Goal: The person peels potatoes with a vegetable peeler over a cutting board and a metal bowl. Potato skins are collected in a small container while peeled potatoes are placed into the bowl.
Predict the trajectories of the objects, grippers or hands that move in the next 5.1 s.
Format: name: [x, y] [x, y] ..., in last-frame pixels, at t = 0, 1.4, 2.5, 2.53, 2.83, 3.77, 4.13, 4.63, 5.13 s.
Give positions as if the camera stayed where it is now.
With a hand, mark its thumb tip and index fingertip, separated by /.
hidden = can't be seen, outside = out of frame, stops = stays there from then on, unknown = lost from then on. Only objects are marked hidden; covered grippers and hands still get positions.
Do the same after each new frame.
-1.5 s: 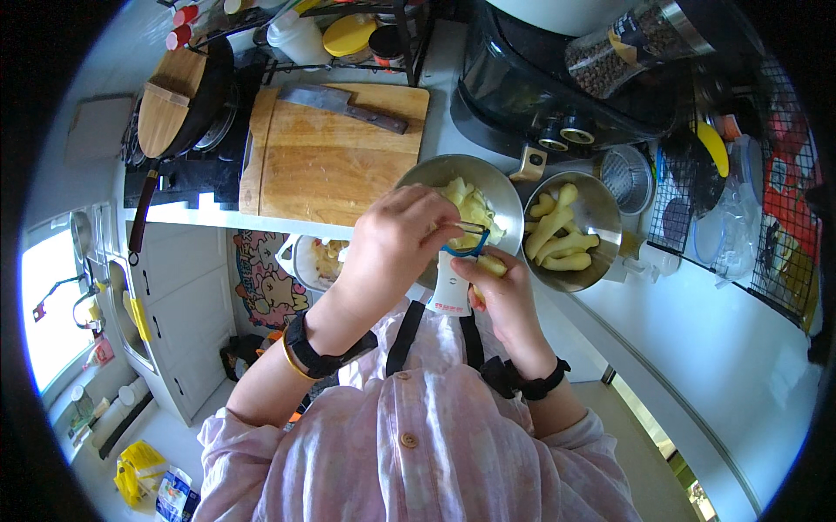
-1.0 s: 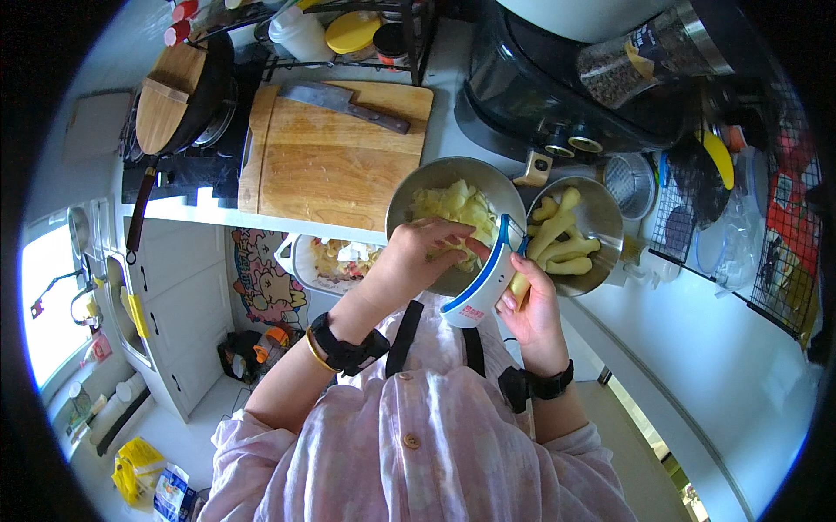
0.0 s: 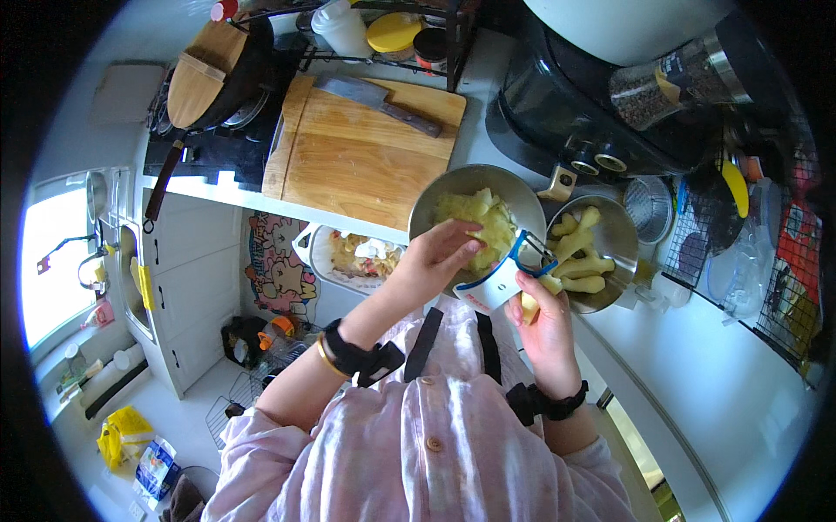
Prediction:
white and blue vegetable peeler: [506, 277] [521, 294] [565, 263] [562, 262] [531, 255] [553, 251] [543, 269] [550, 254] [534, 269]
peeled yellow potato piece: [536, 296] [461, 249] [449, 282] [451, 282] [455, 285] [464, 276] [493, 306] [476, 305] [489, 303]
left hand: [476, 256]/[481, 232] [460, 254]/[466, 237] [463, 299]/[457, 275] [468, 304]/[462, 282] [480, 300]/[467, 290] [478, 289]/[466, 287] [499, 334]/[488, 327] [481, 340]/[471, 329] [485, 337]/[475, 326]
right hand: [522, 275]/[518, 270] [503, 289]/[506, 250] [598, 234]/[573, 221] [598, 229]/[571, 219] [592, 193]/[556, 209] [600, 206]/[581, 227] [573, 203]/[559, 232] [579, 204]/[568, 223] [570, 208]/[554, 231]

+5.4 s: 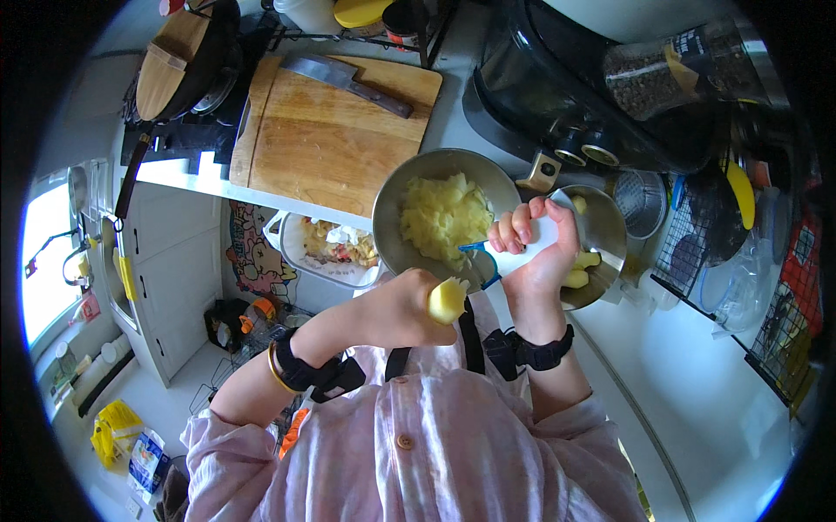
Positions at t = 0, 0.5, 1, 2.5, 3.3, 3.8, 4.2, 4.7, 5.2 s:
white and blue vegetable peeler: [519, 251] [503, 271] [521, 256] [521, 251] [530, 249] [518, 237] [509, 237] [409, 234] [342, 168]
peeled yellow potato piece: [447, 300] [456, 298] [444, 283] [445, 300] [439, 297] [421, 257] [398, 250] [327, 229] [269, 222]
left hand: [449, 340]/[440, 326] [458, 336]/[449, 327] [447, 325]/[441, 314] [443, 345]/[435, 328] [437, 334]/[431, 320] [446, 282]/[430, 279] [409, 265]/[405, 247] [318, 237]/[334, 245] [263, 226]/[279, 231]
right hand: [559, 195]/[543, 215] [548, 202]/[532, 228] [573, 200]/[554, 220] [567, 200]/[549, 216] [572, 210]/[554, 224] [530, 207]/[511, 212] [530, 218]/[522, 189] [375, 248]/[386, 204] [341, 201]/[324, 171]

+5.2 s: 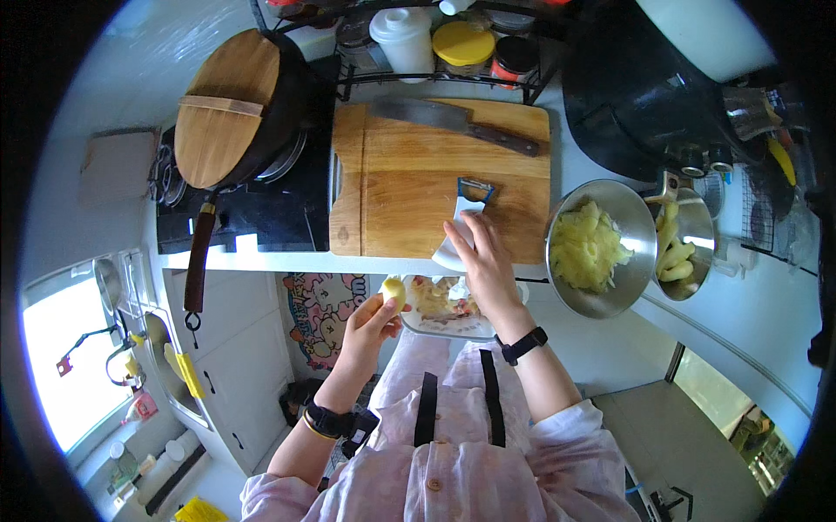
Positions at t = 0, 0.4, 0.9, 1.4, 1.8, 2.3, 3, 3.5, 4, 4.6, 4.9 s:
white and blue vegetable peeler: [465, 219] [495, 226] [487, 266] [458, 265] [484, 259] [466, 241] [443, 218] [454, 226] [480, 238] [483, 217] [484, 217]
peeled yellow potato piece: [393, 291] [420, 250] [425, 211] [432, 208] [429, 209] [429, 206] [431, 206] [436, 210] [423, 205] [437, 214] [442, 211]
left hand: [390, 297]/[404, 299] [417, 258]/[429, 261] [421, 218]/[424, 197] [420, 215]/[434, 197] [419, 219]/[432, 200] [422, 222]/[434, 197] [423, 223]/[434, 185] [432, 231]/[429, 178] [434, 232]/[420, 173] [431, 229]/[427, 177] [444, 231]/[435, 192]
right hand: [469, 254]/[448, 225] [486, 245]/[493, 226] [497, 289]/[513, 275] [464, 292]/[482, 269] [477, 295]/[501, 274] [469, 268]/[476, 216] [431, 228]/[447, 204] [443, 238]/[460, 214] [464, 249]/[485, 231] [468, 229]/[490, 211] [468, 228]/[491, 208]

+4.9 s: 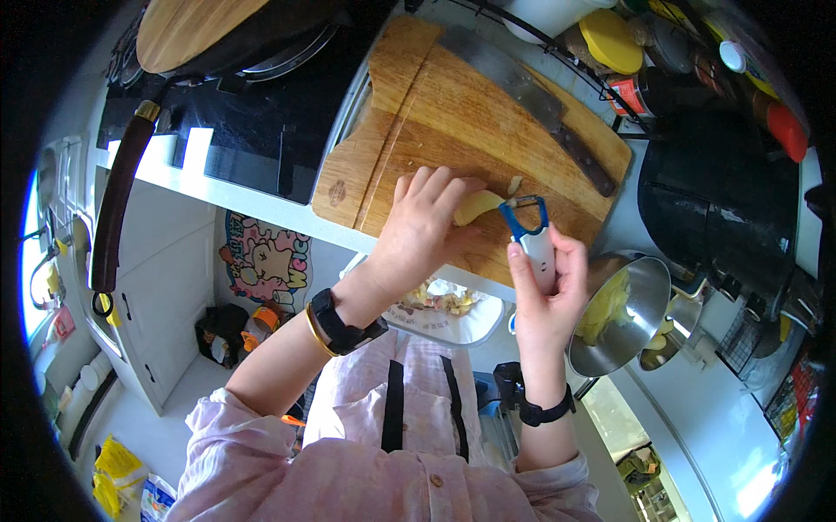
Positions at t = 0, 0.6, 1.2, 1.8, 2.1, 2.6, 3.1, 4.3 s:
white and blue vegetable peeler: [533, 241] [479, 219] [494, 222] [489, 224] [502, 259] [486, 211] [504, 248] [493, 232]
peeled yellow potato piece: [477, 205] [457, 187] [459, 186] [459, 187] [462, 189] [464, 187] [464, 189] [472, 191]
bunch of thin yellow slices: hidden hidden hidden hidden [491, 240] [482, 208] [500, 237] [483, 227]
left hand: [467, 227]/[481, 179] [435, 193]/[471, 156] [443, 197]/[463, 167] [443, 201]/[459, 167] [447, 201]/[461, 169] [446, 202]/[461, 168] [450, 199]/[465, 168] [451, 203]/[479, 175]
right hand: [510, 247]/[542, 232] [461, 231]/[491, 200] [471, 237]/[503, 218] [466, 235]/[496, 216] [481, 269]/[510, 252] [462, 221]/[494, 204] [480, 260]/[509, 244] [466, 244]/[498, 225]

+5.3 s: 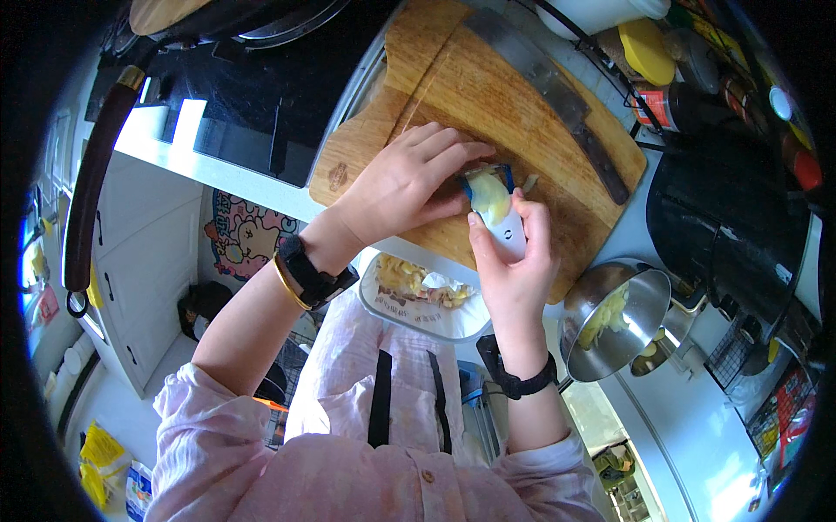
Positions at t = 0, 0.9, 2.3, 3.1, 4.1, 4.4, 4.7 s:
white and blue vegetable peeler: [499, 214] [497, 229] [532, 300] [534, 338] [500, 340] stops
peeled yellow potato piece: [483, 180] [483, 194] stops
bunch of thin yellow slices: [491, 200] [490, 213] [527, 283] [584, 325] hidden hidden hidden
left hand: [459, 198]/[488, 153] [469, 221]/[491, 172] [514, 304]/[546, 245] [569, 348]/[588, 331] [441, 223]/[441, 213] [491, 236]/[509, 217] [490, 230]/[506, 207]
right hand: [469, 221]/[505, 206] [469, 235]/[506, 220] [504, 309]/[550, 287] [508, 339]/[559, 315] [476, 348]/[515, 333] stops

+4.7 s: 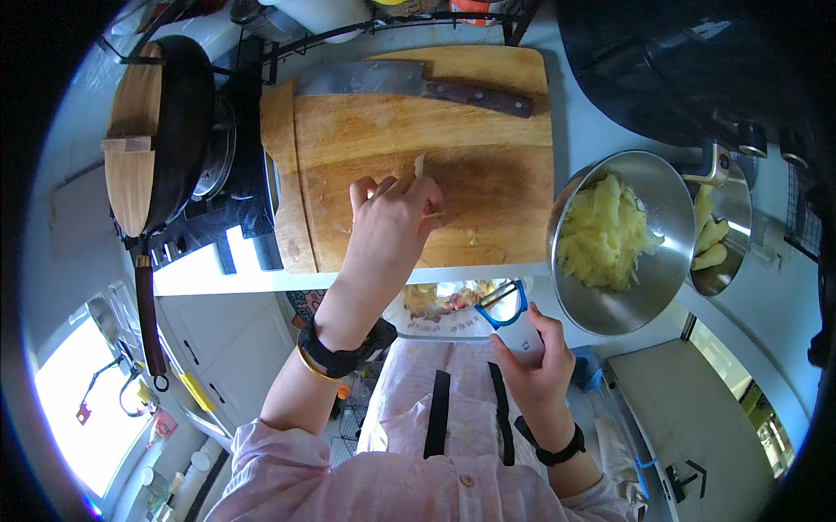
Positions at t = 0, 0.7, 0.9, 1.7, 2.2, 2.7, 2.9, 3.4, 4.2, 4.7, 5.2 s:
white and blue vegetable peeler: [513, 325] [511, 328] [511, 328] [499, 324] [501, 357] [486, 319] [485, 290] [412, 220] [414, 226] [462, 267] [492, 269]
peeled yellow potato piece: [388, 207] [388, 207] [388, 207] [388, 207] [388, 207] [403, 212] [404, 211] [407, 197] [409, 205] [408, 206] [404, 191]
left hand: [439, 224]/[436, 197] [430, 176]/[423, 155] [436, 174]/[438, 156] [389, 205]/[407, 179] [557, 254]/[585, 223] [424, 234]/[384, 186] [409, 244]/[388, 184] [390, 213]/[406, 182] [386, 217]/[402, 182] [395, 214]/[401, 182] [392, 204]/[394, 169]
right hand: [492, 340]/[527, 312] [491, 345]/[524, 313] [492, 344]/[525, 312] [480, 342]/[512, 310] [469, 347]/[498, 320] [464, 332]/[502, 291] [462, 307]/[496, 262] [386, 230]/[417, 201] [391, 233]/[419, 201] [438, 273]/[468, 247] [460, 274]/[496, 248]

